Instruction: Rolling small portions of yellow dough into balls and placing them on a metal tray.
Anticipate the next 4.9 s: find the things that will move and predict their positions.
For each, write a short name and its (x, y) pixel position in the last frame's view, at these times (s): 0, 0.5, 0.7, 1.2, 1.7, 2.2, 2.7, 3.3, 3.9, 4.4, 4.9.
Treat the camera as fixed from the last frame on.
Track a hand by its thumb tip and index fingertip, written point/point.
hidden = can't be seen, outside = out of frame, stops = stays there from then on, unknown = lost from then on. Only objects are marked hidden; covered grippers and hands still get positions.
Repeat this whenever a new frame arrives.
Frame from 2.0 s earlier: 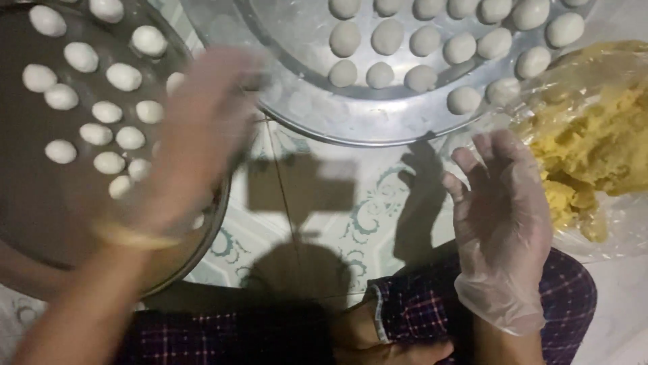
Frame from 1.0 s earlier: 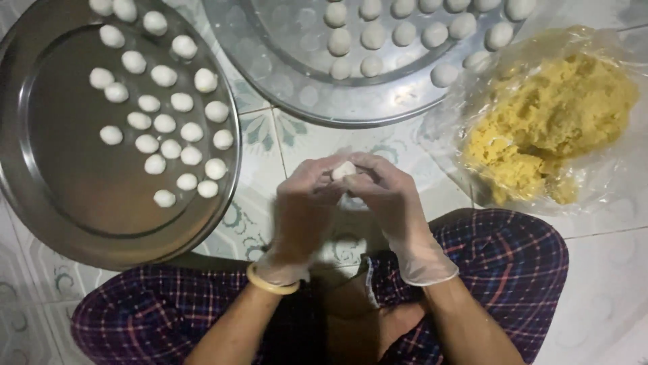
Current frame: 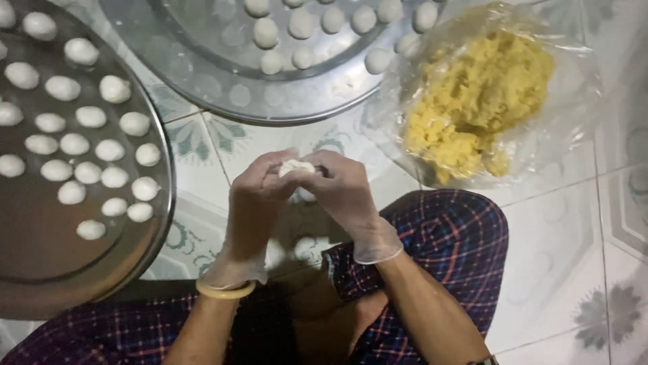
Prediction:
white dough ball: (296, 167) (286, 164) (284, 166) (309, 169) (423, 116) (424, 128) (417, 119) (291, 167) (278, 158) (277, 159) (292, 162)
pinch of yellow filling: hidden hidden hidden (442, 99) (450, 116) (416, 125) (409, 127) (349, 144) (288, 161) (285, 161) (296, 165)
left hand: (298, 173)/(295, 170) (300, 166)/(291, 152) (288, 165)/(292, 150) (321, 173)/(323, 160) (417, 133)/(418, 100) (422, 135)/(412, 97) (420, 120)/(403, 101) (299, 178)/(296, 155) (280, 160)/(292, 143) (277, 154)/(284, 139) (293, 163)/(295, 146)
right hand: (292, 173)/(298, 163) (419, 115)/(416, 101) (415, 110)/(413, 110) (433, 117)/(436, 102) (440, 131)/(440, 119) (417, 136)/(417, 110) (409, 137)/(412, 125) (291, 178)/(294, 170) (297, 172)/(294, 156) (358, 145)/(362, 149) (293, 177)/(301, 136)

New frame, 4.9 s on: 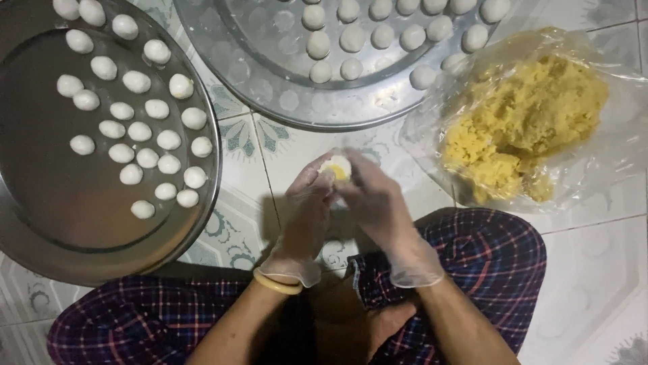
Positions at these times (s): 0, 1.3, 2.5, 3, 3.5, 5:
white dough ball: (336, 169) (333, 173) (330, 181) (330, 182) (330, 184) hidden
pinch of yellow filling: (337, 172) (334, 174) (333, 184) (334, 185) (333, 187) hidden
left hand: (335, 170)/(336, 154) (329, 175)/(332, 159) (327, 187)/(339, 173) (343, 189)/(342, 182) (340, 198)/(343, 191) (326, 189)/(336, 187)
right hand: (333, 183)/(344, 145) (334, 175)/(336, 165) (323, 192)/(329, 177) (322, 193)/(327, 186) (319, 194)/(327, 186) (326, 193)/(338, 194)

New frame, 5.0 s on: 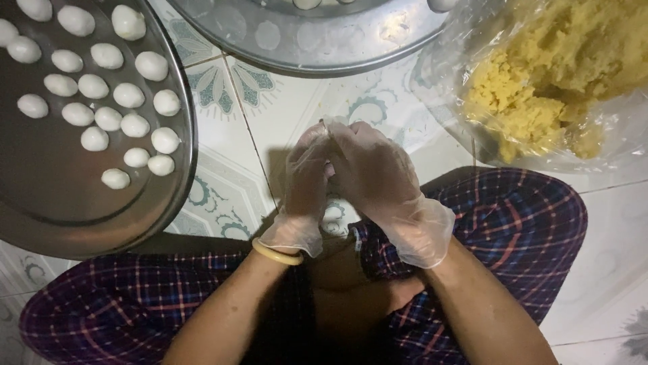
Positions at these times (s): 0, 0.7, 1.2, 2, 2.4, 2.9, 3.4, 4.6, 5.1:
left hand: (326, 143)/(339, 140) (325, 139)/(339, 136) (339, 140)/(346, 141) (341, 144)/(344, 145) (330, 138)/(341, 135) (339, 140)/(347, 142) (334, 137)/(343, 139) (329, 146)/(345, 142) (333, 137)/(345, 134)

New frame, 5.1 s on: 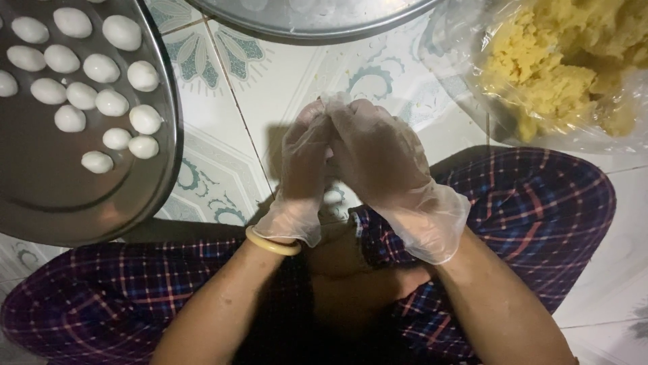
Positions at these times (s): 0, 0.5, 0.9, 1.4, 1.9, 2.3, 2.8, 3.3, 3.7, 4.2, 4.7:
left hand: (330, 115)/(344, 111) (328, 118)/(336, 120) (327, 117)/(332, 121) (325, 114)/(339, 135) (322, 118)/(328, 129) (329, 116)/(341, 122) (330, 117)/(341, 130) (336, 114)/(349, 112) (335, 116)/(340, 101) (334, 114)/(348, 129) (335, 112)/(346, 110)
right hand: (329, 132)/(339, 134) (333, 132)/(341, 135) (332, 135)/(338, 135) (334, 133)/(340, 138) (335, 134)/(340, 139) (331, 139)/(331, 110) (356, 135)/(346, 97) (344, 131)/(343, 105) (343, 134)/(347, 106) (345, 132)/(346, 103) (340, 135)/(341, 107)

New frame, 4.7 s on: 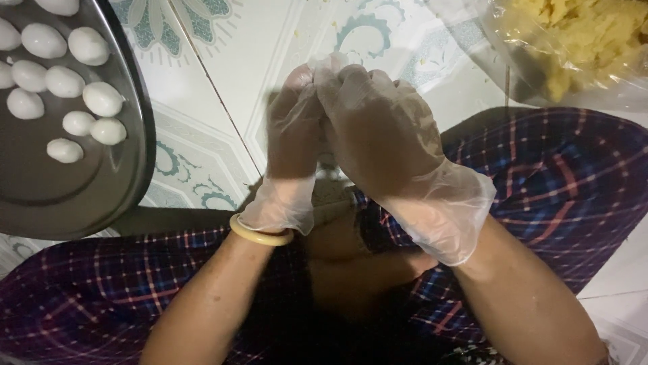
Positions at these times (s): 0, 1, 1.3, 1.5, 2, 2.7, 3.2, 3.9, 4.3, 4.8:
white dough ball: hidden hidden hidden hidden hidden hidden hidden hidden (317, 69) (333, 4)
pinch of yellow filling: hidden hidden hidden hidden hidden hidden hidden hidden (321, 71) (335, 7)
left hand: (321, 82)/(335, 77) (322, 83)/(335, 106) (324, 87)/(333, 111) (323, 86)/(333, 94) (325, 79)/(343, 89) (320, 80)/(336, 95) (320, 82)/(336, 74) (320, 81)/(343, 94) (353, 107)/(336, 74) (319, 21)/outside
right hand: (329, 109)/(327, 74) (338, 106)/(338, 81) (330, 110)/(328, 77) (332, 107)/(329, 79) (340, 111)/(335, 79) (348, 104)/(343, 71) (330, 108)/(322, 72) (367, 100)/(355, 66) (316, 110)/(315, 76) (345, 31)/outside

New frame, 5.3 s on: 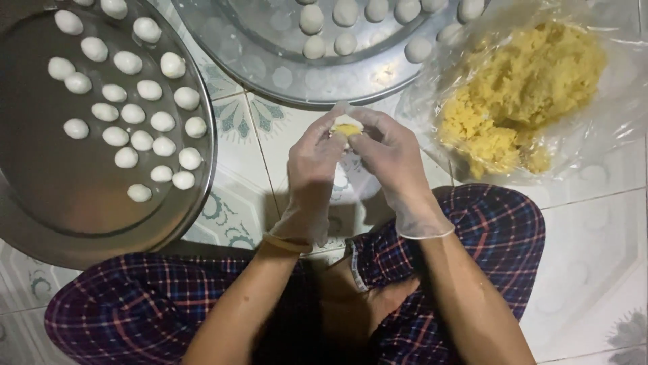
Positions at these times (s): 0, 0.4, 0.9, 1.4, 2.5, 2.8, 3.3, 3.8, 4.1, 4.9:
white dough ball: (347, 132) (346, 144) (344, 140) (343, 133) (345, 137) (335, 130) (349, 139) (407, 138) (380, 151) hidden
pinch of yellow filling: (347, 130) (343, 149) (343, 142) (340, 132) (343, 140) (335, 132) hidden hidden hidden hidden
left hand: (343, 132)/(343, 105) (341, 129)/(363, 113) (336, 129)/(355, 111) (342, 114)/(359, 108) (351, 121)/(343, 114) (344, 137)/(320, 106) (345, 146)/(344, 115) (298, 123)/(342, 104) (378, 154)/(373, 134) (358, 179)/(350, 178)
right hand: (352, 138)/(352, 119) (343, 143)/(344, 132) (350, 140)/(351, 133) (338, 145)/(347, 130) (351, 145)/(352, 132) (363, 140)/(361, 135) (354, 133)/(364, 138) (430, 93)/(408, 128) (387, 112)/(362, 98) (410, 99)/(369, 82)

